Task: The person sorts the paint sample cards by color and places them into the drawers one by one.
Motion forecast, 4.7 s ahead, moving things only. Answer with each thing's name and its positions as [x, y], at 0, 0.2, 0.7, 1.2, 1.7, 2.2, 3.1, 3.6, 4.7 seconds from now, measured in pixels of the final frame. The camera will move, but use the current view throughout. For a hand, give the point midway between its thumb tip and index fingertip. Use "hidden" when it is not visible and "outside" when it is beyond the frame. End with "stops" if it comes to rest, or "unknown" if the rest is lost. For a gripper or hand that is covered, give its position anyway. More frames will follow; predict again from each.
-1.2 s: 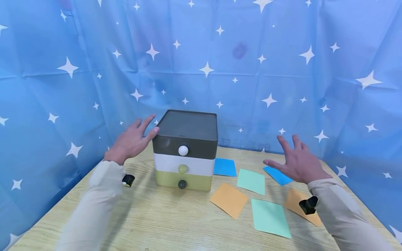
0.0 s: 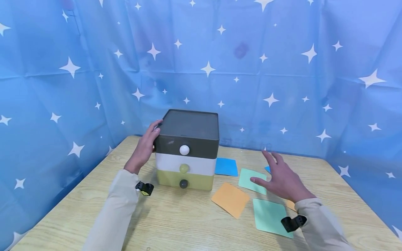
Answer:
dark gray drawer with white knob: [186, 146] [186, 146] [186, 146] [186, 146] [186, 146] [186, 146] [186, 147] [184, 155] [181, 171]
right hand: [262, 165] [251, 170] [229, 185] [214, 182] [194, 162] [188, 152] [186, 150] [183, 162] [178, 182]

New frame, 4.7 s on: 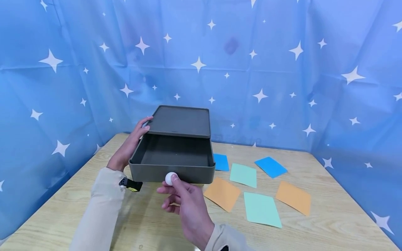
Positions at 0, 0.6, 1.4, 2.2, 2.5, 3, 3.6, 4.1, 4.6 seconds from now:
orange paint sample card: [222, 194] [222, 194] [222, 194] [222, 194] [222, 194] [217, 192] [217, 190] [226, 171] [229, 146]
right hand: [170, 179] [168, 183] [181, 228] [221, 193] [223, 195] [225, 193] [225, 194] [232, 176] [236, 151]

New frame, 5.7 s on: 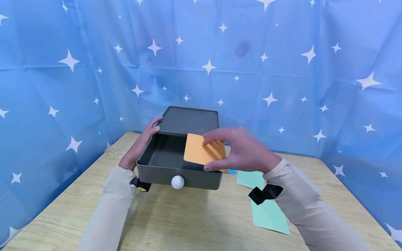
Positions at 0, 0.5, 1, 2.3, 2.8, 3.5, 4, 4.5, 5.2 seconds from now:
orange paint sample card: [205, 151] [196, 155] stops
orange paint sample card: [304, 201] [304, 201] [304, 201] [304, 201] [304, 201] [304, 201] [294, 196] [289, 194] [280, 185]
right hand: [209, 158] [199, 160] [199, 160] [218, 152] [257, 154] [292, 192] [300, 199] [300, 200] [299, 196]

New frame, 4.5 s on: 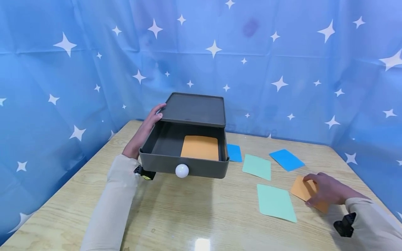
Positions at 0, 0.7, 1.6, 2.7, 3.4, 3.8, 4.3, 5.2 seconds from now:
orange paint sample card: [307, 193] [307, 187] [280, 157] [247, 129] [224, 129] [205, 136] [199, 142] [197, 138]
right hand: [309, 191] [308, 187] [281, 160] [251, 133] [230, 135] [209, 142] [202, 144] [201, 141]

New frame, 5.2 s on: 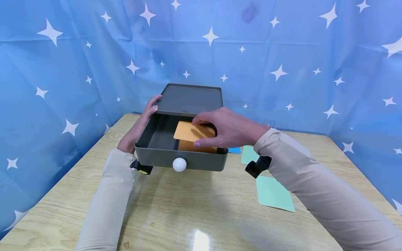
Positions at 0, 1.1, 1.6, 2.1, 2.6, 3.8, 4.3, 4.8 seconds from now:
dark gray drawer with white knob: [181, 155] [181, 155] [181, 155] [181, 155] [179, 153] [179, 149] [180, 143] [179, 134]
right hand: [198, 135] [193, 160] [190, 169] [187, 174] [186, 175] [184, 162] [184, 157] [186, 146]

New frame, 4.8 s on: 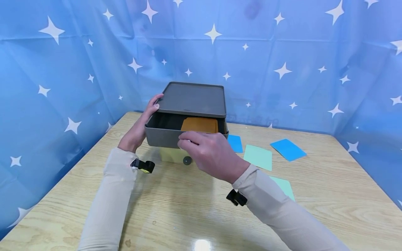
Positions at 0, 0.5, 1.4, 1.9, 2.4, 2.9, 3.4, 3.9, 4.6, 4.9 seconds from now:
dark gray drawer with white knob: [181, 134] [182, 126] [182, 120] [188, 121] stops
white drawer with green knob: hidden [179, 140] [179, 140] [179, 140] [179, 140] [179, 140] [180, 143] [183, 147] [182, 153] [183, 154]
right hand: [188, 146] [190, 135] [191, 128] [189, 130] [190, 146] [193, 145] [193, 148] [193, 155] [190, 164] [190, 166]

